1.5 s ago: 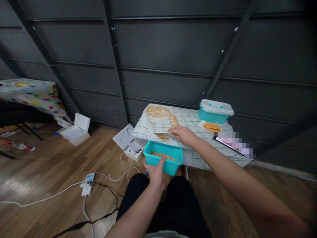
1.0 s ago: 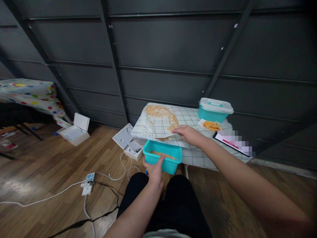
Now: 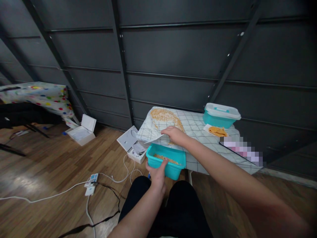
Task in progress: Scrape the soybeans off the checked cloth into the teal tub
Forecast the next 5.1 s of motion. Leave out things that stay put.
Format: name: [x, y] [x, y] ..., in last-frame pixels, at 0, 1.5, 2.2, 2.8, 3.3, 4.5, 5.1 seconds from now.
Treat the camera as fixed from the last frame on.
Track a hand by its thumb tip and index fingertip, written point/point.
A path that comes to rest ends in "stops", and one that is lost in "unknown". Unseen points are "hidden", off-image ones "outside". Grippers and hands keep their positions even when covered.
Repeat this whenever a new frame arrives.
white slotted plastic scraper: [155, 138] [175, 137] [183, 128] [188, 120] [184, 122] [173, 135] [167, 118]
right hand: [168, 135]/[160, 135] [184, 143]/[179, 137] [191, 131]/[187, 128] [195, 124]/[192, 122] [189, 125]/[187, 125] [174, 129]/[173, 129] [174, 123]/[171, 121]

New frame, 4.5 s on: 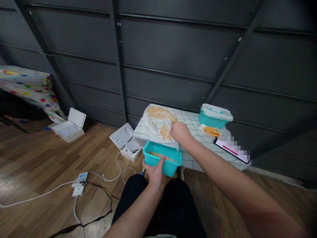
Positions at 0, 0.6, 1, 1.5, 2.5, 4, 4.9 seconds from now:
white slotted plastic scraper: [173, 134] [166, 117] [161, 124] [162, 128] [164, 129] [153, 127] [164, 139]
right hand: [174, 128]/[172, 128] [174, 122]/[170, 119] [170, 126]/[167, 124] [170, 129]/[167, 127] [171, 130]/[169, 129] [163, 128]/[157, 124] [178, 133]/[170, 135]

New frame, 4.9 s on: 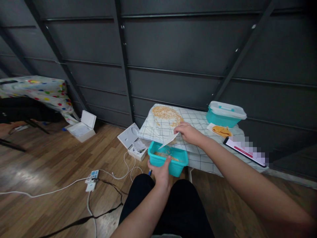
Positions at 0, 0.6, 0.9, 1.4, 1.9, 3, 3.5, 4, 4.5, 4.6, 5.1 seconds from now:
white slotted plastic scraper: [168, 139] [183, 128] [185, 128] [184, 130] [184, 129] [179, 135] [177, 130] [169, 137] [175, 141] [176, 140] [180, 110]
right hand: [183, 133]/[174, 135] [195, 129]/[189, 125] [189, 129]/[187, 127] [189, 133]/[188, 132] [188, 133]/[186, 134] [184, 138]/[181, 143] [181, 134]/[177, 136] [175, 140]/[170, 141] [181, 141]/[179, 140] [183, 139]/[182, 138] [185, 112]/[183, 110]

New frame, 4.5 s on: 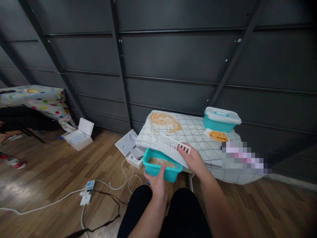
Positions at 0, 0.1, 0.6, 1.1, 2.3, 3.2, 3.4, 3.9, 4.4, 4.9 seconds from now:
open teal plastic tub: [162, 165] [162, 164] [162, 166] [162, 166] [165, 167] [169, 167] [169, 167] [166, 167] [163, 166] [161, 166]
white slotted plastic scraper: [172, 149] [173, 148] [177, 117] [181, 118] [175, 130] [173, 140] [174, 141] [172, 146] [169, 135] [158, 120]
dried yellow soybeans: [165, 122] [165, 122] [165, 122] [165, 122] [165, 123] [165, 130] [165, 131] [164, 130] [157, 127] [157, 127]
left hand: [163, 163]/[145, 167] [162, 163]/[144, 168] [161, 163]/[144, 168] [160, 163]/[145, 165] [164, 165]/[147, 168] [170, 166]/[149, 169] [170, 166]/[150, 169] [167, 165]/[149, 168] [164, 164]/[146, 167] [159, 164]/[144, 168]
right hand: [179, 149]/[176, 148] [180, 147]/[179, 146] [182, 119]/[179, 117] [185, 120]/[183, 118] [180, 132]/[177, 129] [178, 143]/[175, 138] [179, 145]/[175, 140] [177, 151]/[172, 145] [175, 138]/[172, 134] [161, 120]/[161, 118]

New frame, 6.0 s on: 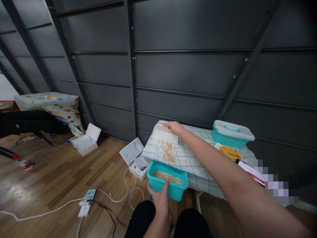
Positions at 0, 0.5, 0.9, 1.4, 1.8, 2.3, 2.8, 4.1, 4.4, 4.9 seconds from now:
open teal plastic tub: [167, 180] [166, 180] [166, 180] [170, 182] [170, 182] [174, 183] [173, 184] [171, 183] [169, 182] [167, 183]
white slotted plastic scraper: [165, 133] [162, 131] [164, 136] [168, 145] [170, 154] [185, 141] [188, 143] [184, 160] [168, 145] [168, 160]
dried yellow soybeans: [166, 140] [165, 138] [166, 137] [171, 139] [173, 140] [172, 136] [172, 136] [171, 136] stops
left hand: [165, 177]/[149, 180] [165, 177]/[147, 181] [165, 177]/[147, 181] [169, 179]/[149, 183] [170, 179]/[149, 182] [174, 181]/[154, 183] [174, 181]/[154, 181] [171, 180]/[152, 182] [169, 179]/[150, 182] [166, 179]/[147, 181]
right hand: [167, 128]/[162, 126] [167, 129]/[161, 126] [171, 134]/[163, 131] [178, 144]/[169, 141] [185, 153]/[174, 151] [193, 141]/[184, 136] [192, 144]/[188, 141] [184, 155]/[181, 153] [174, 148]/[171, 147] [177, 162]/[171, 159]

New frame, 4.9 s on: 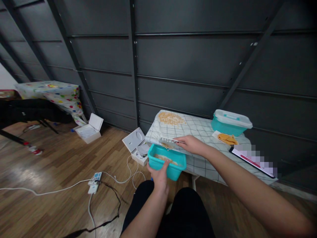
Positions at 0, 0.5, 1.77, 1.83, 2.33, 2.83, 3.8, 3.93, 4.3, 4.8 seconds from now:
white slotted plastic scraper: [169, 142] [180, 126] [165, 117] [165, 117] [167, 120] [168, 126] [174, 138] [174, 139] [174, 132] [193, 129]
dried yellow soybeans: [170, 121] [170, 116] [167, 119] [167, 119] [168, 120] [170, 123] [174, 128] stops
right hand: [177, 143]/[171, 141] [182, 126]/[179, 125] [168, 116]/[165, 116] [168, 116]/[165, 116] [172, 121]/[168, 121] [176, 127]/[171, 127] [184, 135]/[178, 137] [185, 136]/[178, 138] [184, 130]/[178, 132] [197, 127]/[192, 120]

